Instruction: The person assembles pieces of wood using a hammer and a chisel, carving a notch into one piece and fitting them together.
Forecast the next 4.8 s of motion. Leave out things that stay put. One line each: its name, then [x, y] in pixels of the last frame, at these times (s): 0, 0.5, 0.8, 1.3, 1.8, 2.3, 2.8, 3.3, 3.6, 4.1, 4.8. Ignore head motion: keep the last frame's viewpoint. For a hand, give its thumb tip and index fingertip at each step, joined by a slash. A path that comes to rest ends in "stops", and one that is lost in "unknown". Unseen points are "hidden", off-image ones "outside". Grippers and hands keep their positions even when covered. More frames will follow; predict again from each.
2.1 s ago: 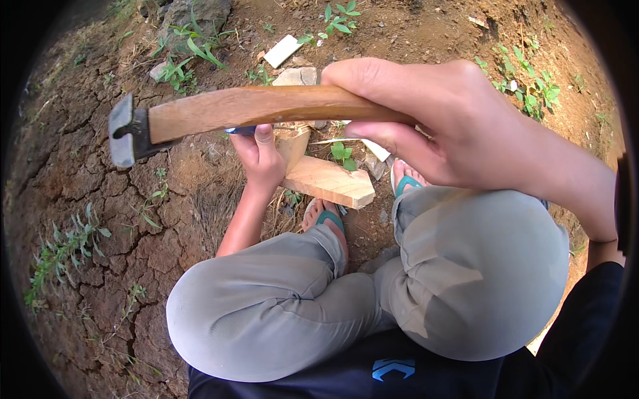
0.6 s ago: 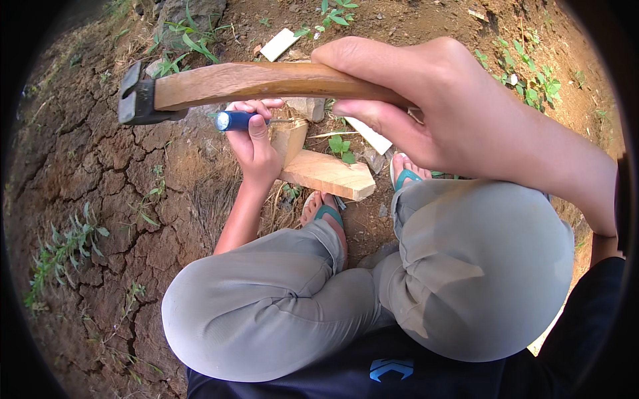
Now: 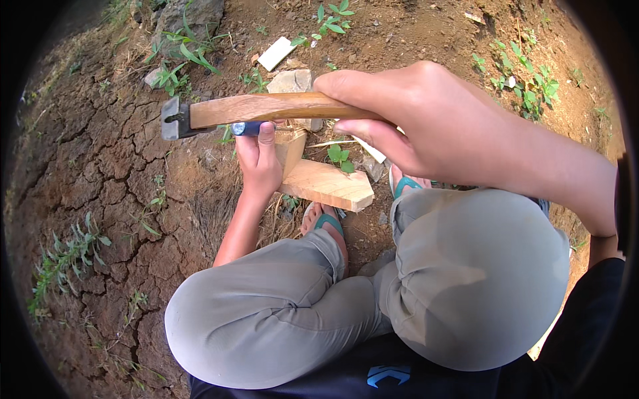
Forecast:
claw hammer with wooden handle: [275, 106] [282, 110] [271, 99] [301, 48] [336, 22] [325, 42] [286, 67] [297, 92] [318, 90] [333, 73] [337, 80]
blue-handled chisel: [256, 128] [258, 134] [261, 133] [231, 113] [248, 107] [257, 115] [257, 119] [262, 122] [265, 125] [274, 113] [270, 115]
left hand: [265, 122]/[266, 114] [274, 122]/[274, 111] [276, 122]/[277, 112] [215, 109]/[215, 101] [251, 102]/[245, 89] [266, 111]/[257, 99] [271, 113]/[262, 102] [277, 116]/[269, 102] [286, 119]/[280, 110] [287, 111]/[284, 106] [286, 110]/[283, 105]
right hand: [354, 123]/[329, 94] [365, 128]/[353, 101] [360, 123]/[355, 99] [372, 89]/[356, 56] [397, 73]/[387, 47] [399, 90]/[383, 58] [404, 109]/[370, 57] [408, 125]/[378, 81] [410, 125]/[383, 79] [419, 118]/[393, 70] [411, 121]/[389, 79]

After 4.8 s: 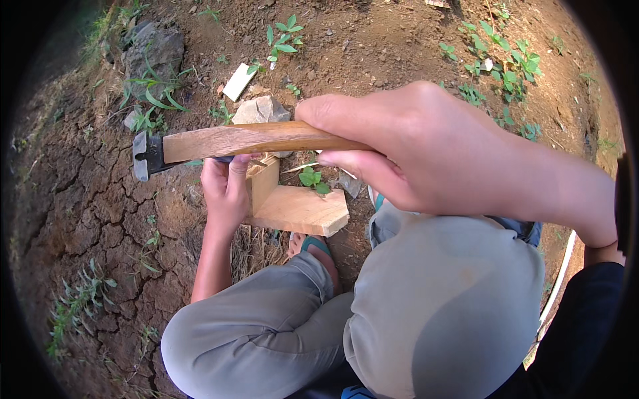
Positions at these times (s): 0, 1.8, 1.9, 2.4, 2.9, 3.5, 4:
claw hammer with wooden handle: [255, 138] [271, 130] [263, 110] [307, 88] [309, 136] [306, 130] [312, 158]
blue-handled chisel: [229, 159] [244, 151] [241, 150] [208, 153] [190, 173] [226, 203] [229, 217]
L-shaped notched wooden assembly: [287, 201] [287, 201] [287, 201] [287, 201] [287, 201] [283, 215] [287, 222]
left hand: [242, 152]/[241, 145] [253, 148]/[253, 144] [253, 148]/[251, 141] [192, 156]/[196, 144] [216, 154]/[200, 173] [258, 210]/[241, 193] [258, 211]/[233, 210]
right hand: [344, 161]/[312, 120] [354, 156]/[329, 121] [346, 156]/[327, 122] [347, 137]/[350, 124] [339, 217]/[334, 153] [319, 191]/[323, 151] [347, 233]/[333, 176]

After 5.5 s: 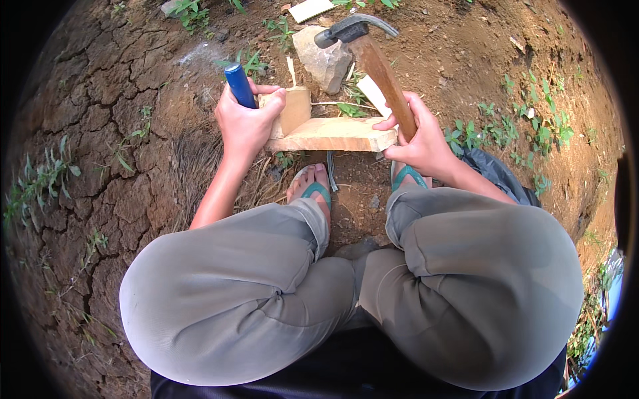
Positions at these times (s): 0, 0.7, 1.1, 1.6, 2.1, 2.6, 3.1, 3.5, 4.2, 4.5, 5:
claw hammer with wooden handle: [377, 68] [413, 91] [450, 58] [427, 18] [411, 39] [409, 94] [431, 103] [417, 104] [429, 88] [431, 90] [434, 82]
blue-handled chisel: [244, 94] [285, 106] [270, 39] [268, 38] [248, 44] [256, 61] [249, 59] [244, 61] [272, 47] [284, 45] [297, 22]
L-shaped notched wooden assembly: [321, 130] [355, 138] [353, 142] [353, 142] [353, 142] [355, 156] [357, 156] [357, 159] [358, 149] [359, 151] [359, 144]
left hand: [283, 90]/[258, 90] [320, 108]/[301, 99] [266, 16]/[276, 13] [263, 18]/[278, 16] [217, 28]/[247, 24] [233, 36]/[252, 34] [216, 43]/[242, 32] [207, 49]/[236, 37] [239, 17]/[264, 16] [265, 9]/[284, 17] outside/[316, 5]
right hand: [389, 151]/[386, 101] [416, 164]/[418, 118] [443, 145]/[451, 87] [424, 70]/[426, 45] [408, 121]/[413, 72] [415, 187]/[425, 113] [423, 187]/[435, 124] [416, 189]/[430, 122] [419, 177]/[436, 107] [421, 173]/[439, 109] [423, 156]/[444, 103]

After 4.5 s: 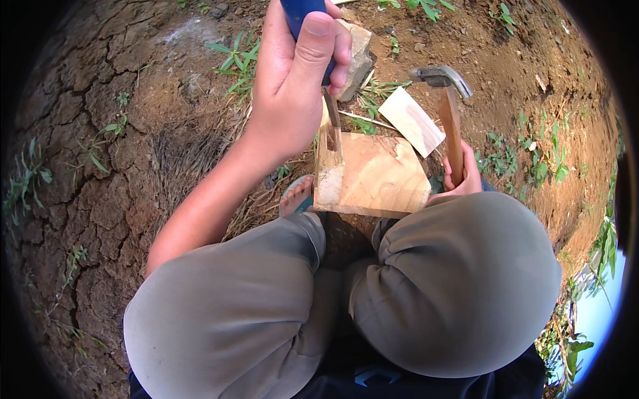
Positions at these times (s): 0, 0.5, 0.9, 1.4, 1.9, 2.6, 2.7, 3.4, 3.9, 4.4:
claw hammer with wooden handle: [450, 118] [455, 110] [462, 116] [523, 69] [547, 70] [547, 101] [583, 97] [570, 129] [605, 152] hidden
blue-handled chisel: [323, 62] [346, 30] [342, 31] [384, 38] [399, 65] [399, 73] [399, 78] [396, 93] [401, 100] [397, 108]
left hand: [314, 5]/[326, 15] [390, 9]/[374, 10] [391, 17]/[370, 15] [402, 28]/[415, 54] [426, 66]/[425, 81] [413, 92]/[426, 85] [413, 98]/[428, 86] [399, 115]/[426, 81] [399, 128]/[425, 89] [391, 138]/[420, 100]
right hand: [424, 203]/[452, 136] [429, 186]/[458, 130] [440, 168]/[460, 133] [528, 135]/[510, 110] [595, 154]/[577, 109] [576, 178]/[572, 134] [588, 187]/[581, 141] [587, 205]/[586, 162] [587, 214]/[584, 185] [587, 233]/[581, 200]

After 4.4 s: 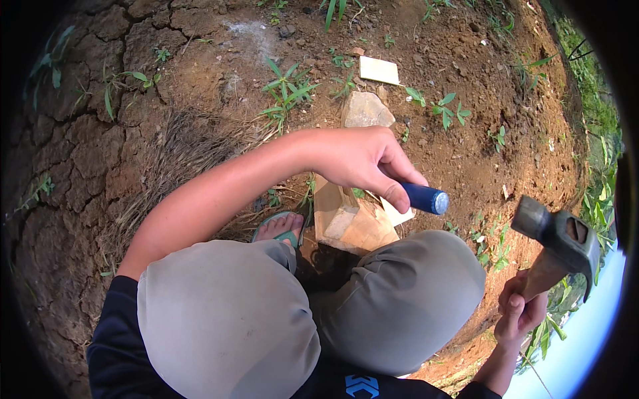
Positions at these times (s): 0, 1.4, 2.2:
claw hammer with wooden handle: [549, 264] [495, 253] [505, 232]
blue-handled chisel: [407, 195] [395, 198] [383, 188]
left hand: [399, 214]/[422, 193] [382, 213]/[410, 197] [378, 200]/[403, 183]
right hand: [512, 295]/[511, 277] [491, 289]/[506, 266] [492, 272]/[503, 246]

